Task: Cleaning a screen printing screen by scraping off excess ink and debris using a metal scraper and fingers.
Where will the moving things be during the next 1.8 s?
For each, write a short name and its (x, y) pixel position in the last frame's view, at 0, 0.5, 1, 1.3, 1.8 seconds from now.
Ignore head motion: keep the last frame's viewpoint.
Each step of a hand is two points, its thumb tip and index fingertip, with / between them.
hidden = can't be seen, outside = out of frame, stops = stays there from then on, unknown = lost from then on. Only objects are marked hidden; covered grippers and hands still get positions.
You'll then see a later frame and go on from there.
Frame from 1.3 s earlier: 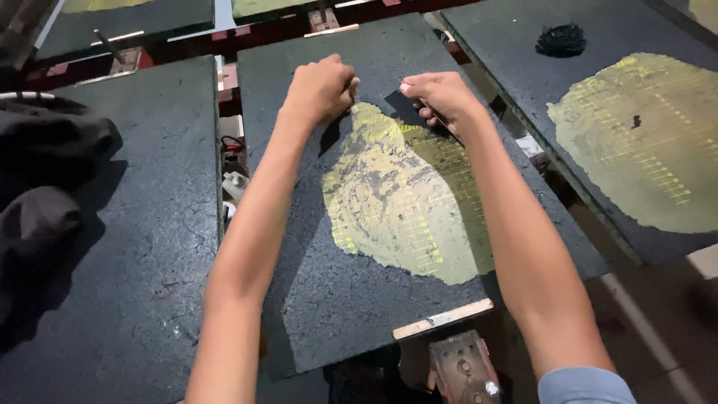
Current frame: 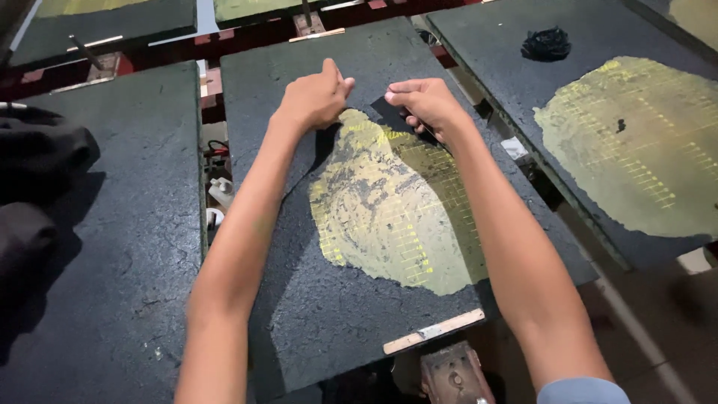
flat metal scraper: (404, 119) (403, 119) (400, 134) (426, 183) (460, 139)
left hand: (354, 92)/(336, 93) (343, 99)/(329, 99) (346, 111)/(333, 102) (344, 111)/(335, 112) (361, 114)/(358, 99)
right hand: (391, 99)/(391, 85) (389, 99)/(390, 86) (374, 122)/(375, 102) (378, 167)/(373, 150) (453, 116)/(451, 102)

